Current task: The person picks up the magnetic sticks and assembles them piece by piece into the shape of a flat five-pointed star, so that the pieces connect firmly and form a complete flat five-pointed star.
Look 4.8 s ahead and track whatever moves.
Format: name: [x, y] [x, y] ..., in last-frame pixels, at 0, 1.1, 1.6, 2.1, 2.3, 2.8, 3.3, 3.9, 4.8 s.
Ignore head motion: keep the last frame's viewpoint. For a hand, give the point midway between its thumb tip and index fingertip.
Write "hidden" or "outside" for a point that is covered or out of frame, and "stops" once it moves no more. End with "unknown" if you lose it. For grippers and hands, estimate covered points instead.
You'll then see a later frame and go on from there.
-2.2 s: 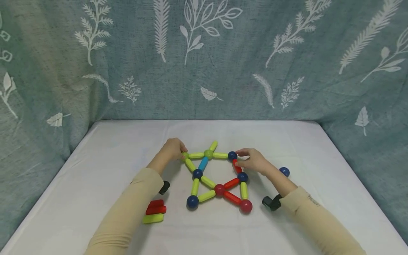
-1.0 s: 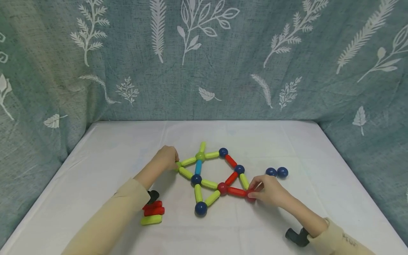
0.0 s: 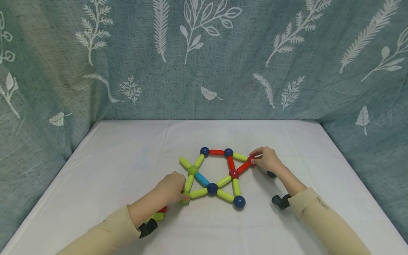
red magnetic stick: hidden [159, 190] [187, 153] [193, 154] [192, 154] [193, 154] [203, 145] [228, 148] [229, 149]
left hand: [178, 195] [149, 188] [175, 152] [181, 152] [180, 153] [181, 194] [169, 172] [182, 156] [184, 155]
right hand: [241, 157] [241, 156] [241, 156] [242, 156] [242, 156] [241, 157] [239, 177] [239, 203] [272, 166]

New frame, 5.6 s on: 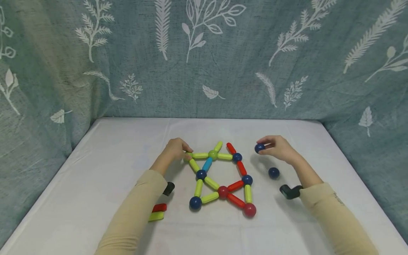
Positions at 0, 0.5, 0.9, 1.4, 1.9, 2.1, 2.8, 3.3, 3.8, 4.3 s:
red magnetic stick: [231, 148] [231, 148] [231, 148] [231, 148] [231, 148] [231, 148] [228, 149] [208, 146] [197, 154] [196, 155]
dark blue magnetic ball: [259, 148] [228, 137] [224, 138] [225, 139] [226, 140] [226, 140] [222, 140] [198, 141] [184, 155] [184, 157]
left hand: [185, 154] [184, 155] [184, 155] [184, 155] [184, 155] [184, 155] [181, 158] [172, 174] [184, 198] [167, 198]
right hand: [249, 147] [219, 136] [213, 138] [215, 139] [223, 147] [229, 163] [236, 205] [243, 183] [246, 162] [245, 159]

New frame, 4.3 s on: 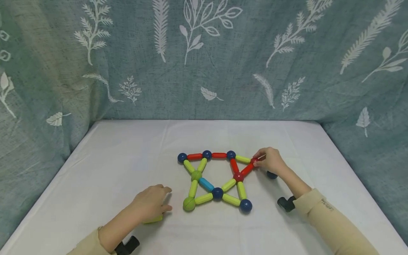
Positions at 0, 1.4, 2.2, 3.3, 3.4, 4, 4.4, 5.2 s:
magnetic stick-and-ball star frame: [218, 179] [218, 179] [218, 178] [218, 178] [218, 178] [215, 177] [210, 176] [215, 174]
red magnetic stick: [194, 157] [194, 157] [194, 157] [194, 157] [194, 157] [191, 158] [183, 169] [190, 190]
red magnetic stick: hidden [206, 142] [214, 144] [212, 146] [212, 146] [207, 146] [194, 150] [185, 166]
dark blue magnetic ball: [182, 158] [182, 158] [182, 158] [183, 156] [182, 156] [179, 160] [171, 175] [187, 204]
left hand: [165, 199] [194, 146] [202, 147] [178, 156] [178, 155] [174, 159] [167, 174] [182, 202]
right hand: [244, 160] [244, 160] [244, 160] [238, 174] [235, 186] [234, 196] [238, 182] [240, 158]

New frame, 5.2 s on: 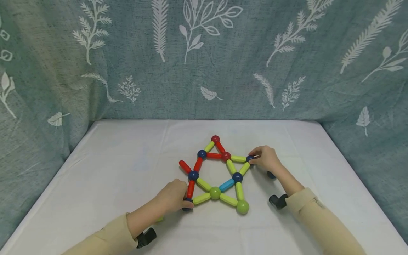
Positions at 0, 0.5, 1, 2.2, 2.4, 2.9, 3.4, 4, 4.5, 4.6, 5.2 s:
magnetic stick-and-ball star frame: [215, 174] [216, 174] [215, 174] [215, 174] [215, 173] [216, 174] [206, 177] [217, 183] stops
red magnetic stick: [191, 190] [191, 190] [191, 190] [191, 190] [191, 190] [192, 184] [177, 173] [191, 164] stops
red magnetic stick: [185, 166] [186, 168] [186, 168] [186, 168] [186, 168] [186, 166] [186, 153] [209, 152] [213, 152] stops
lime green magnetic stick: [159, 220] [159, 220] [154, 214] [191, 156] [192, 156] [191, 155] [197, 147] [222, 151] stops
dark blue magnetic ball: [187, 205] [188, 205] [188, 205] [188, 205] [188, 205] [190, 204] [164, 181] [178, 167] stops
left hand: [182, 202] [160, 213] [149, 210] [183, 155] [185, 156] [189, 202] [165, 182] [175, 167] stops
right hand: [240, 158] [240, 157] [240, 156] [240, 157] [240, 157] [240, 157] [236, 180] [239, 211] [261, 176] [264, 173] [262, 172]

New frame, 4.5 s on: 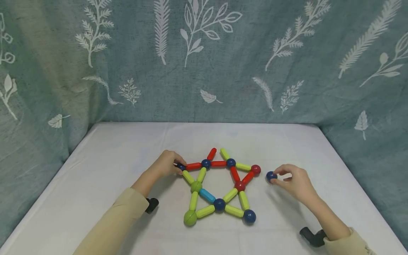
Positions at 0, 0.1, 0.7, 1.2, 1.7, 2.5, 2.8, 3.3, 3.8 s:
dark blue magnetic ball: [272, 177] [271, 177] [270, 176] [245, 149] [225, 142] [218, 146] [218, 147] [218, 146] hidden
right hand: [261, 178] [263, 174] [261, 174] [237, 149] [217, 141] [212, 146] stops

